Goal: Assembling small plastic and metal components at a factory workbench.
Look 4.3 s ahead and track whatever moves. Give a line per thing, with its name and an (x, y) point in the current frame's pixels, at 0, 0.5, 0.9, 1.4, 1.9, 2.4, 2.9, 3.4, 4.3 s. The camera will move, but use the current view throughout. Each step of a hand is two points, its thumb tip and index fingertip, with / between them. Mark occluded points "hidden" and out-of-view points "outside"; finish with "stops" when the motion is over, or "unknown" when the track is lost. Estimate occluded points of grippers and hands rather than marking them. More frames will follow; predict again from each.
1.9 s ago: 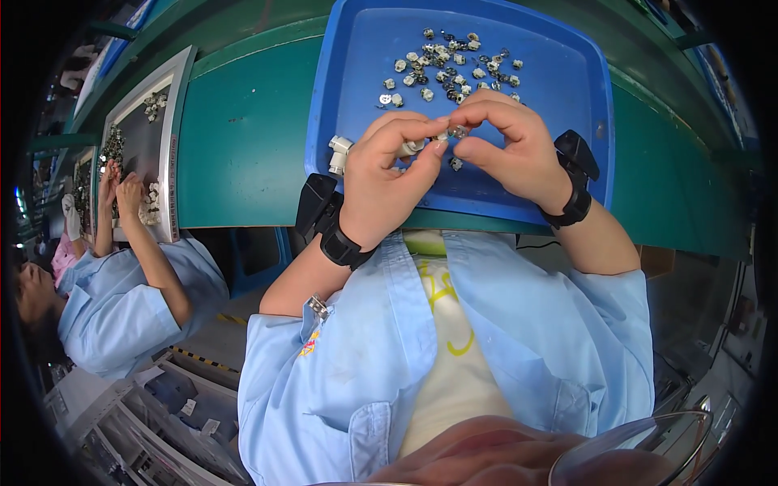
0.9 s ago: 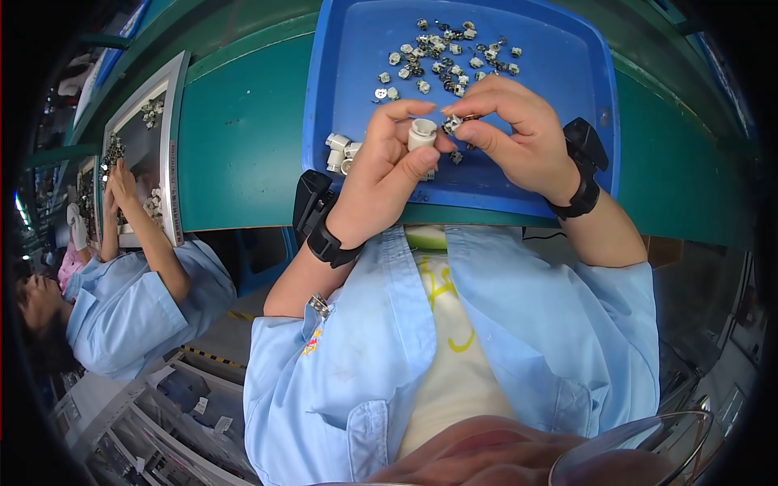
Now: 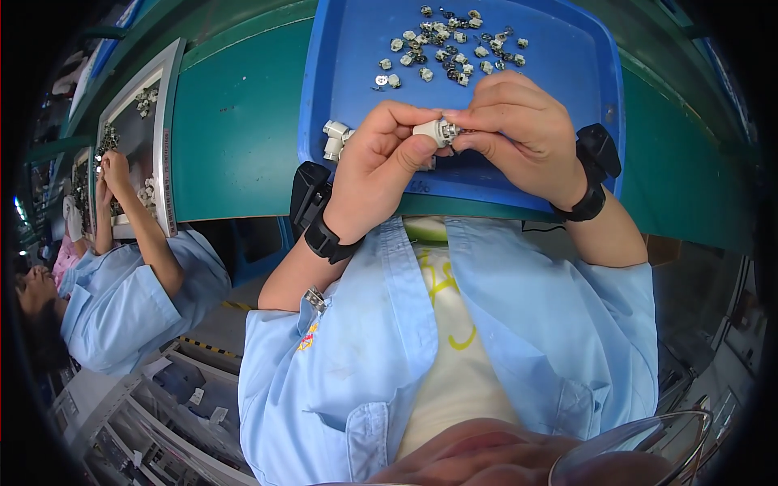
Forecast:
white cylindrical plastic housing: (428, 132) (429, 141) (423, 138) (416, 140) (441, 171) (458, 184) (448, 150) (456, 32) hidden
small metal and plastic insert: (449, 131) (450, 140) (444, 137) (437, 138) (460, 170) (469, 183) (464, 149) (475, 27) hidden
left hand: (430, 142)/(436, 118) (434, 150)/(441, 124) (433, 148)/(428, 130) (427, 148)/(422, 131) (449, 184)/(441, 157) (457, 200)/(460, 168) (456, 167)/(441, 136) (433, 122)/(420, 85) (411, 113)/(397, 83)
right hand: (462, 145)/(455, 118) (464, 156)/(458, 126) (455, 152)/(446, 123) (447, 153)/(433, 124) (473, 175)/(466, 148) (479, 193)/(462, 162) (476, 142)/(457, 128) (459, 43)/(457, 26) outside

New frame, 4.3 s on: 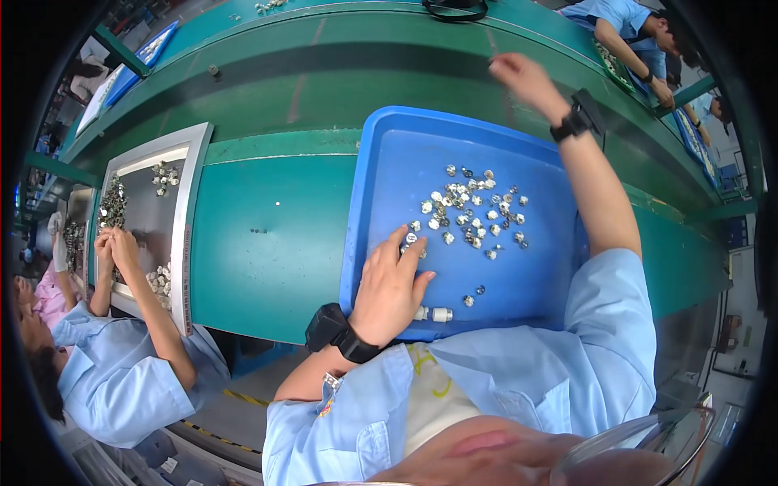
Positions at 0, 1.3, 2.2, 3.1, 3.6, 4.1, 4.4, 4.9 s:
white cylindrical plastic housing: hidden hidden (449, 276) (440, 289) (435, 296) (423, 296) stops
small metal and plastic insert: hidden (469, 239) (474, 261) (461, 295) (455, 290) stops
left hand: (428, 272)/(421, 247) (407, 273)/(400, 256) (459, 283)/(461, 261) (463, 295)/(465, 285) (456, 293)/(460, 284) (443, 296)/(445, 282) (441, 299)/(448, 283) (448, 297)/(455, 280)
right hand: (492, 69)/(492, 64) (468, 246)/(459, 231) (477, 268)/(466, 258) (471, 303)/(458, 292) (470, 298)/(465, 289) (459, 293)/(458, 285) (457, 291)/(456, 281) (471, 294)/(471, 287)

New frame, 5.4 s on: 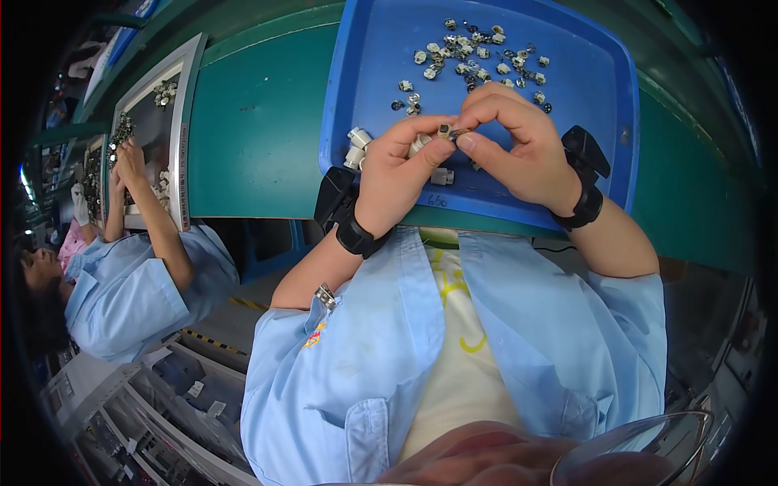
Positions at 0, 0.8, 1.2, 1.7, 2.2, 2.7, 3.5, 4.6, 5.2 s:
white cylindrical plastic housing: (419, 146) (419, 147) (413, 150) (423, 157) (420, 156) (422, 155) (422, 144) (430, 142) (441, 152)
small metal and plastic insert: (447, 132) (449, 133) (442, 130) (451, 139) (449, 133) (449, 137) (459, 129) (449, 140) (463, 152)
left hand: (444, 138)/(451, 123) (445, 145)/(449, 129) (441, 142)/(425, 100) (450, 154)/(430, 100) (449, 153)/(425, 97) (455, 160)/(428, 103) (437, 150)/(426, 117) (446, 158)/(429, 119) (439, 163)/(440, 131)
right hand: (467, 143)/(465, 132) (461, 135)/(460, 124) (459, 135)/(452, 119) (461, 140)/(446, 127) (462, 134)/(446, 119) (459, 149)/(441, 133) (466, 141)/(452, 120) (459, 157)/(448, 129) (467, 169)/(456, 136)

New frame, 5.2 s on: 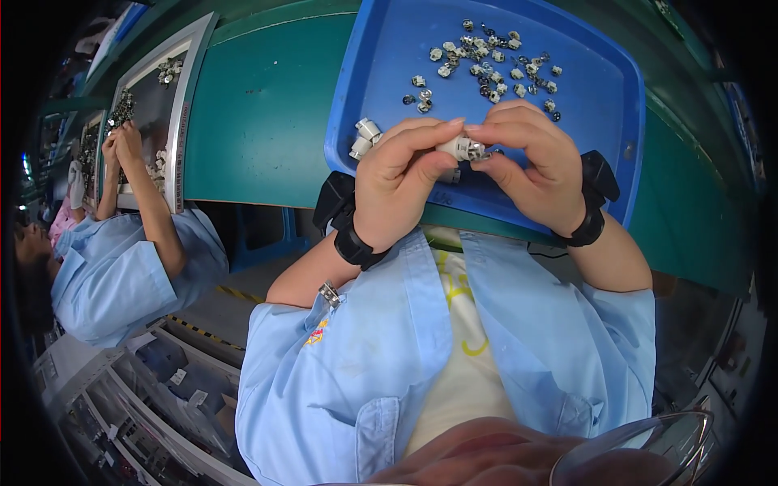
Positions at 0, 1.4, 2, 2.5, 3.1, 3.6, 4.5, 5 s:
white cylindrical plastic housing: (453, 148) (447, 157) (444, 165) (443, 165) (443, 164) (443, 162) (446, 166) (439, 154)
small metal and plastic insert: (477, 151) (468, 157) (465, 162) (465, 162) (461, 162) (461, 159) (453, 166) (455, 152)
left hand: (450, 159)/(454, 128) (444, 166)/(453, 140) (451, 183)/(449, 152) (448, 181)/(443, 153) (448, 177)/(443, 152) (447, 175)/(446, 151) (439, 178)/(442, 157) (440, 172)/(439, 146)
right hand: (478, 168)/(471, 134) (476, 173)/(482, 150) (473, 182)/(474, 146) (471, 181)/(472, 150) (473, 177)/(470, 154) (479, 170)/(472, 151) (459, 167)/(454, 152) (471, 153)/(455, 134)

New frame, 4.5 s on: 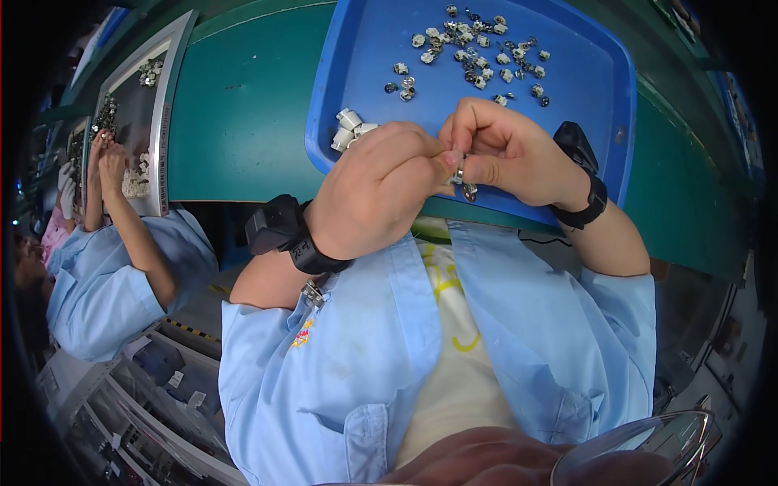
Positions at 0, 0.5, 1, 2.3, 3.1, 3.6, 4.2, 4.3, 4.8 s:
white cylindrical plastic housing: (451, 170) (445, 160) (446, 168) (482, 193) (481, 201) (462, 175) (481, 101) outside outside
small metal and plastic insert: (459, 171) (463, 158) (465, 166) (486, 198) (487, 208) (473, 182) (465, 103) outside hidden
left hand: (443, 182)/(448, 162) (446, 178)/(446, 151) (443, 184)/(447, 142) (478, 195)/(471, 96) (477, 200)/(483, 113) (460, 173)/(476, 114) (449, 134)/(462, 115) (446, 126)/(446, 95) (440, 131)/(441, 103)
right hand: (468, 175)/(460, 155) (482, 160)/(463, 137) (481, 173)/(469, 143) (470, 218)/(465, 162) (470, 224)/(466, 173) (461, 208)/(460, 144) (485, 109)/(481, 71) (511, 2)/outside outside

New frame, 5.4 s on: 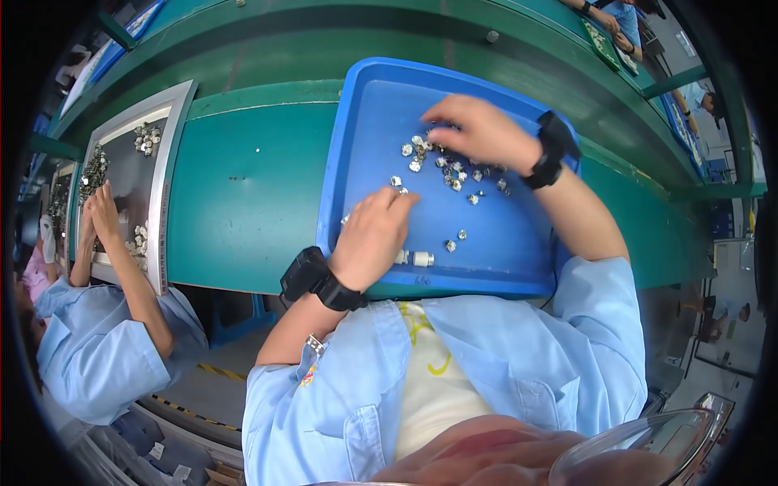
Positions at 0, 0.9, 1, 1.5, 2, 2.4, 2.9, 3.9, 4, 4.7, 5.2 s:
small metal and plastic insert: hidden (450, 153) (452, 153) (460, 183) (457, 180) (454, 177) (450, 185) (459, 218) (459, 219) (441, 239) (436, 223)
small metal and plastic insert: hidden (403, 193) (405, 196) (424, 212) hidden hidden hidden hidden hidden hidden hidden
white cylindrical plastic housing: (402, 256) (402, 256) (402, 256) (402, 256) (402, 256) (398, 249) (404, 211) (424, 237) (428, 238) (421, 241) (410, 235)
left hand: (400, 219)/(412, 199) (398, 201)/(402, 187) (402, 205)/(406, 191) (423, 218)/(426, 198) (418, 205)/(415, 183) (391, 247)/(393, 232) (410, 221)/(402, 195) (414, 222)/(427, 202) (418, 224)/(432, 205) (437, 240)/(439, 227) (432, 233)/(436, 225)
right hand: (435, 133)/(429, 118) (456, 152)/(445, 144) (459, 153)/(447, 144) (469, 192)/(454, 165) (465, 185)/(451, 167) (458, 182)/(446, 165) (461, 191)/(443, 170) (461, 230)/(451, 209) (459, 233)/(451, 211) (449, 239)/(443, 227) (444, 228)/(448, 217)

